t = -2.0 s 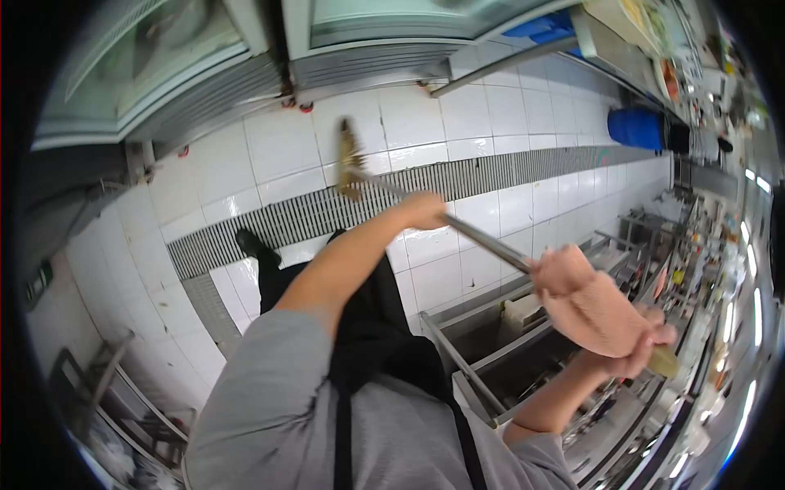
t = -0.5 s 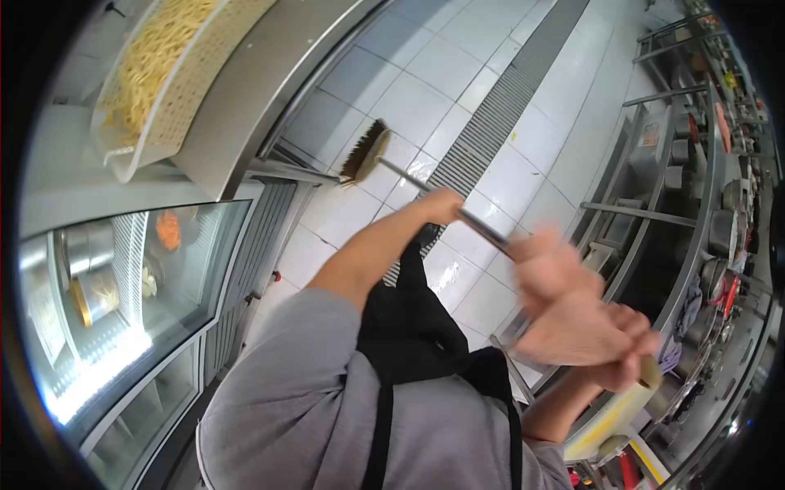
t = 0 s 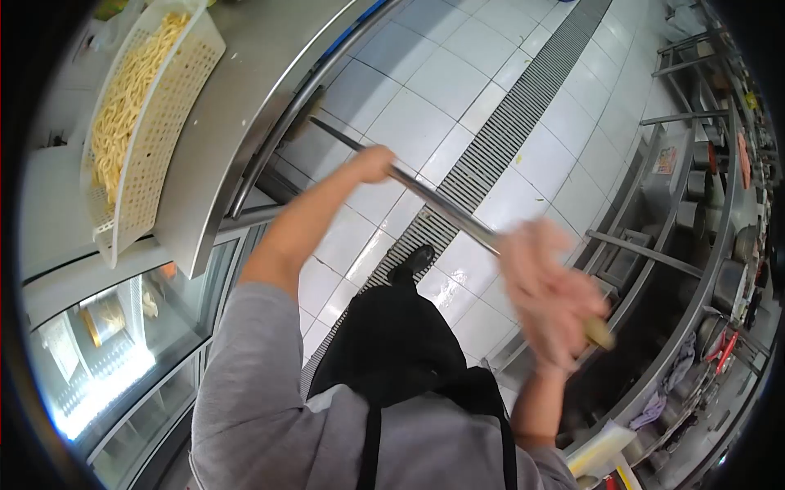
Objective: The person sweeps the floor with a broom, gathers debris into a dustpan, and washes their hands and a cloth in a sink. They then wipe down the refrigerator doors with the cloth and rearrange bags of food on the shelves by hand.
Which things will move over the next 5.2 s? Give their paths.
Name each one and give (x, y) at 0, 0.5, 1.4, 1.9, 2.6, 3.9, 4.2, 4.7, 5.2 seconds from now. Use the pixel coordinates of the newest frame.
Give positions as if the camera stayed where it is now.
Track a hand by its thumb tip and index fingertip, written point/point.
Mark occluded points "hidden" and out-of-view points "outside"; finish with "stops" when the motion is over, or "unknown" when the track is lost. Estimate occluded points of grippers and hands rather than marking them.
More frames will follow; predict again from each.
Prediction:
broom with metal handle: (411, 183) (476, 230) (414, 227) (316, 336) (324, 198) (269, 345) (244, 396) (226, 436) (237, 446)
pink cloth: (543, 288) (584, 316) (543, 234) (384, 324) (370, 274) (262, 351) (219, 396) outside (227, 472)
left hand: (386, 171)/(384, 165) (463, 231)/(457, 224) (453, 208)/(445, 209) (345, 312)/(343, 307) (344, 171)/(337, 173) (293, 316)/(289, 316) (268, 368)/(263, 363) (248, 389)/(248, 386) (248, 416)/(247, 417)
right hand: (553, 291)/(558, 281) (610, 371)/(619, 358) (733, 185)/(725, 206) (442, 317)/(427, 312) (423, 303)/(432, 260) (235, 340)/(242, 336) (194, 427)/(189, 412) outside (215, 472)/(210, 470)

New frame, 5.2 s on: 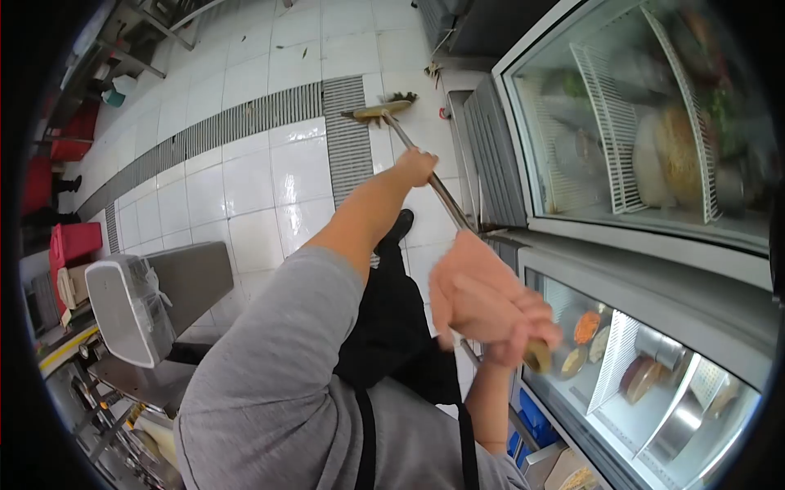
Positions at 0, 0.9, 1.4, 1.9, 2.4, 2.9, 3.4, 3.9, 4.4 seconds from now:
broom with metal handle: (438, 185) outside outside outside outside outside outside outside outside
pink cloth: (476, 292) outside hidden hidden hidden hidden hidden outside outside
left hand: (428, 177)/(427, 167) (414, 21)/(412, 22) outside outside outside outside outside outside outside
right hand: (519, 323)/(532, 323) outside unknown

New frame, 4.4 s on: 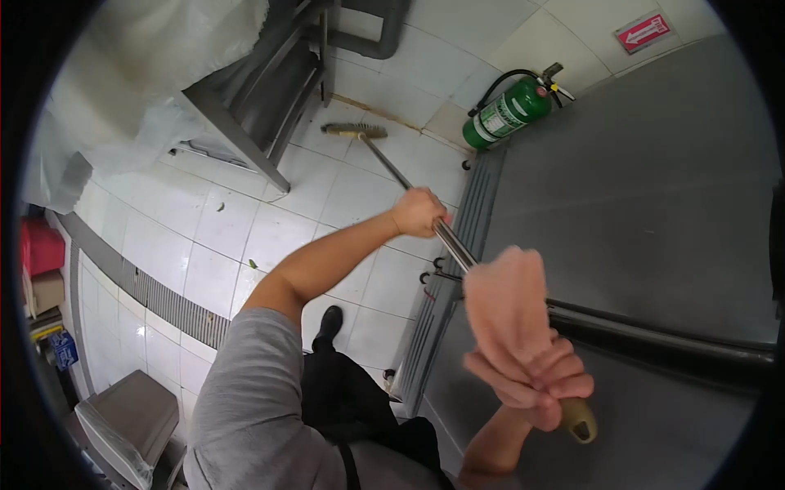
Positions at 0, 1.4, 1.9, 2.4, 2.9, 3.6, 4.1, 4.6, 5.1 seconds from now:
broom with metal handle: (444, 232) (343, 230) (388, 192) (377, 331) (431, 346) (261, 434) (240, 447) (209, 440) (288, 345)
pink cloth: (509, 318) (368, 313) (422, 318) (445, 456) outside outside outside outside (210, 424)
left hand: (441, 221)/(433, 218) (371, 219)/(355, 216) (398, 179)/(392, 174) (390, 309)/(383, 301) (479, 310)/(467, 298) (307, 403)/(298, 389) (301, 430)/(295, 418) (252, 421)/(246, 405) (364, 325)/(363, 314)
right hand: (545, 395)/(550, 390) (400, 340)/(404, 340) (440, 317)/(465, 318) (555, 481)/(541, 471) outside unknown

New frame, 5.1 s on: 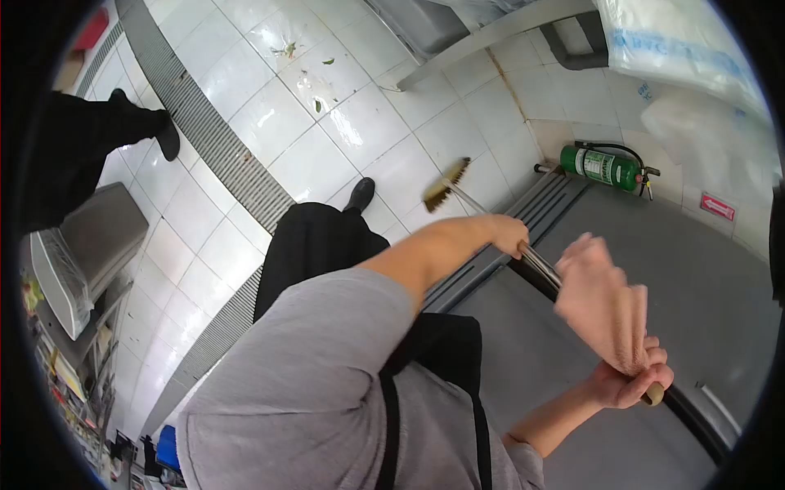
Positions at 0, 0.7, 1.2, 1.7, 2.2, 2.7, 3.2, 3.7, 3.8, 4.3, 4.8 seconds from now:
broom with metal handle: (530, 254) (420, 97) (265, 202) (246, 224) (232, 226) (224, 236) (243, 206) (175, 93) (158, 83) (116, 29) hidden
pink cloth: (601, 303) (555, 189) (356, 233) (303, 283) (245, 303) (330, 403) (289, 416) hidden hidden hidden hidden
left hand: (517, 257)/(513, 248) (406, 96)/(400, 89) (305, 169)/(295, 176) (292, 186)/(284, 191) (291, 184)/(282, 185) (282, 184)/(273, 186) (316, 174)/(304, 169) (272, 123)/(275, 117) (237, 108)/(239, 99) (192, 39)/(187, 25) (138, 53)/(136, 50)
right hand: (654, 370)/(646, 369) (663, 269)/(646, 256) (577, 204)/(570, 191) (413, 322)/(444, 259) (149, 433)/(260, 385) unknown

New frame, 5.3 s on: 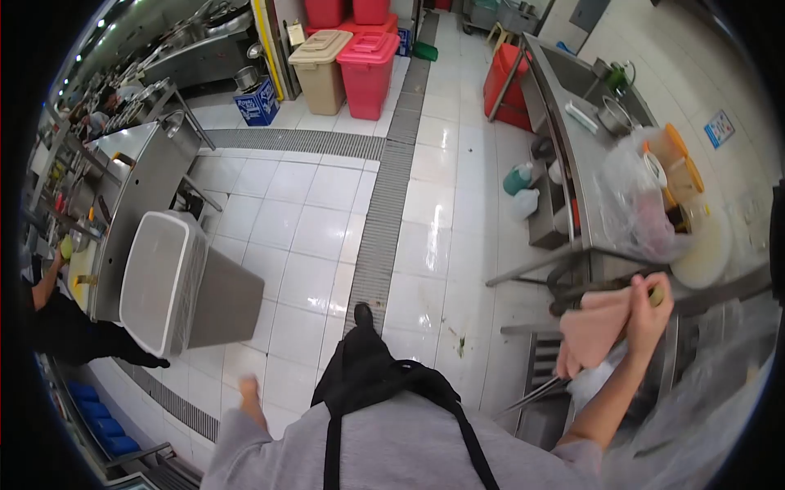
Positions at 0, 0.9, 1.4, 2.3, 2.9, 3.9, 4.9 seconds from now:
broom with metal handle: (546, 388) (466, 30) (457, 9) (464, 8) outside outside (496, 20)
pink cloth: (594, 328) (506, 24) outside outside outside outside (500, 13)
green long-handled dustpan: (424, 51) (424, 51) (424, 51) (424, 51) (424, 51) (425, 52) (449, 70)
left hand: (251, 371)/(254, 374) (334, 111)/(331, 112) (418, 50)/(417, 49) (468, 29)/(466, 30) (459, 13)/(456, 14) (419, 6)/(416, 4) (448, 17)/(445, 15)
right hand: (639, 274)/(643, 289) outside/(530, 3) outside outside outside outside (514, 4)/(512, 5)

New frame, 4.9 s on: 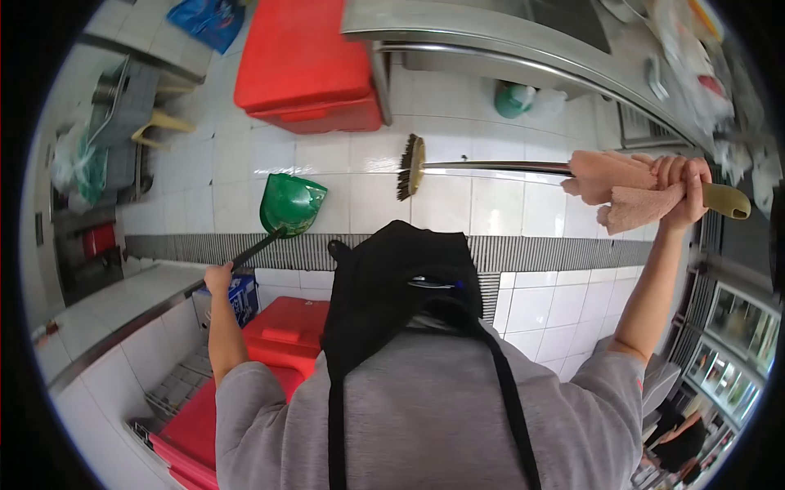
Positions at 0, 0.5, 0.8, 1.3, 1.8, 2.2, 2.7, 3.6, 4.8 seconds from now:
broom with metal handle: (515, 165) (639, 190) (685, 207) (612, 149) (601, 196) (620, 269) (682, 341) (719, 290) (729, 227)
pink cloth: (619, 187) (682, 208) (746, 275) (622, 163) (624, 286) (656, 378) (679, 382) (726, 313) (748, 246)
green long-handled dustpan: (292, 205) (424, 176) (480, 159) (491, 144) (499, 146) (499, 159) (566, 179) (663, 199) (686, 202)
left hand: (230, 261)/(223, 270) (371, 178)/(356, 182) (436, 158)/(423, 155) (500, 148)/(495, 148) (504, 151)/(499, 149) (491, 147)/(488, 152) (570, 167)/(568, 170) (664, 204)/(660, 192) (716, 225)/(715, 221)
right hand: (696, 167)/(686, 171) (734, 218)/(730, 225) unknown

